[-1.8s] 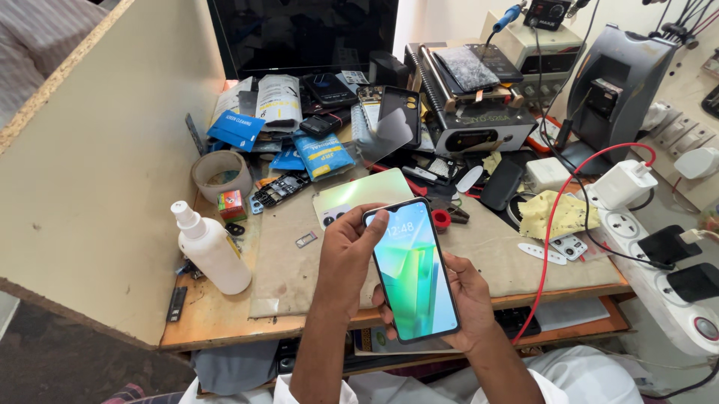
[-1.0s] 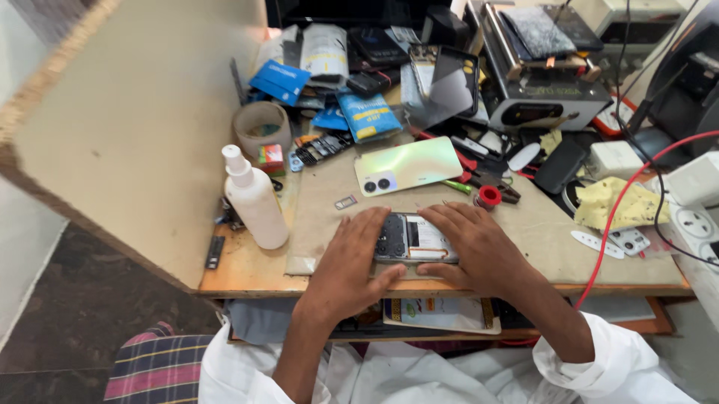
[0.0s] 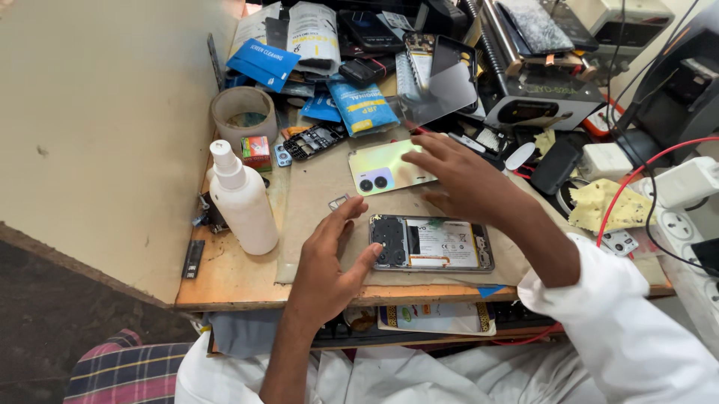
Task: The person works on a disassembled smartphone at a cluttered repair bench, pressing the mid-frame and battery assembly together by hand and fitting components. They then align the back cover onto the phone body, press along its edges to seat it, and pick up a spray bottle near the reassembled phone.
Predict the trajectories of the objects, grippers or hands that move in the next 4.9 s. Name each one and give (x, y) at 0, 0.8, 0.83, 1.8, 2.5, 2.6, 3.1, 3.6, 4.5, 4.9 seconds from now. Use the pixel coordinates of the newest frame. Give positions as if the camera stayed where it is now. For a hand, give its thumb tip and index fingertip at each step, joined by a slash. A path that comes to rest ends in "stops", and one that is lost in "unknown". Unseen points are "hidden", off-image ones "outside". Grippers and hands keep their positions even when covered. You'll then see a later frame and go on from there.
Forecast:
smartphone body with exposed battery: (431, 244) (431, 244) (431, 244) (528, 245) stops
phone back cover, iridescent outside and grey inside: (394, 166) (355, 213) (348, 219) (339, 248) (345, 243) (362, 241) (366, 241) (374, 245) stops
white spray bottle: (244, 204) (244, 204) (244, 204) (244, 204) (244, 204) (244, 204) (244, 204) (280, 172) (433, 333) (418, 259)
left hand: (376, 247)/(360, 196) (349, 233)/(359, 230) (341, 237)/(352, 239) (317, 250)/(310, 253) (322, 246)/(321, 257) (337, 243)/(336, 254) (338, 257)/(335, 248) (323, 305)/(320, 289) (383, 287)/(392, 300) (381, 289)/(393, 304)
right hand: (425, 199)/(407, 160) (392, 214)/(389, 212) (390, 228)/(388, 217) (495, 271)/(484, 238) (410, 201)/(413, 181) (387, 251)/(386, 221) (393, 258)/(384, 240) (275, 170)/(309, 78) (405, 317)/(374, 250) (385, 245)/(364, 190)

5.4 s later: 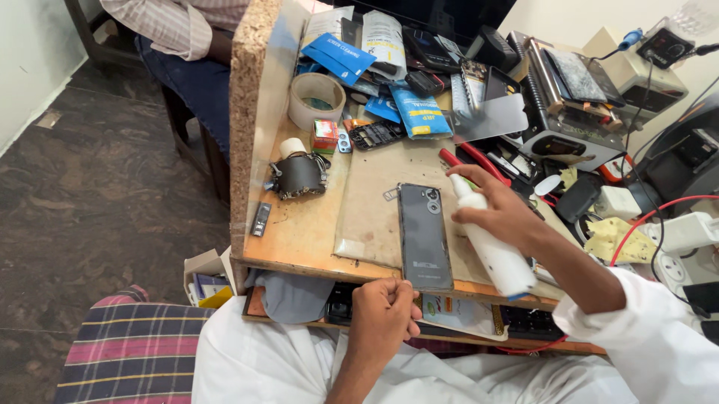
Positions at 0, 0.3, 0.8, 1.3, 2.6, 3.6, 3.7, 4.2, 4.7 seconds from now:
phone back cover, iridescent outside and grey inside: (425, 237) (425, 237) (425, 237) (425, 237) (425, 237) (429, 246) (429, 246) (434, 248) (435, 248)
white spray bottle: (492, 242) (513, 299) (473, 361) (499, 345) (285, 197) stops
left hand: (409, 282)/(418, 298) (410, 283)/(419, 297) (409, 288)/(417, 302) (409, 284)/(419, 301) (349, 285)/(366, 288) (387, 283)/(377, 300) (389, 283)/(377, 294) (372, 286)/(365, 289) (357, 300)/(364, 290)
right hand: (454, 221)/(449, 175) (472, 277)/(464, 225) (439, 343)/(434, 281) (469, 316)/(472, 258) (249, 204)/(286, 125) (420, 318)/(423, 280) (415, 321)/(421, 280) (417, 321)/(423, 277) (414, 326)/(418, 279)

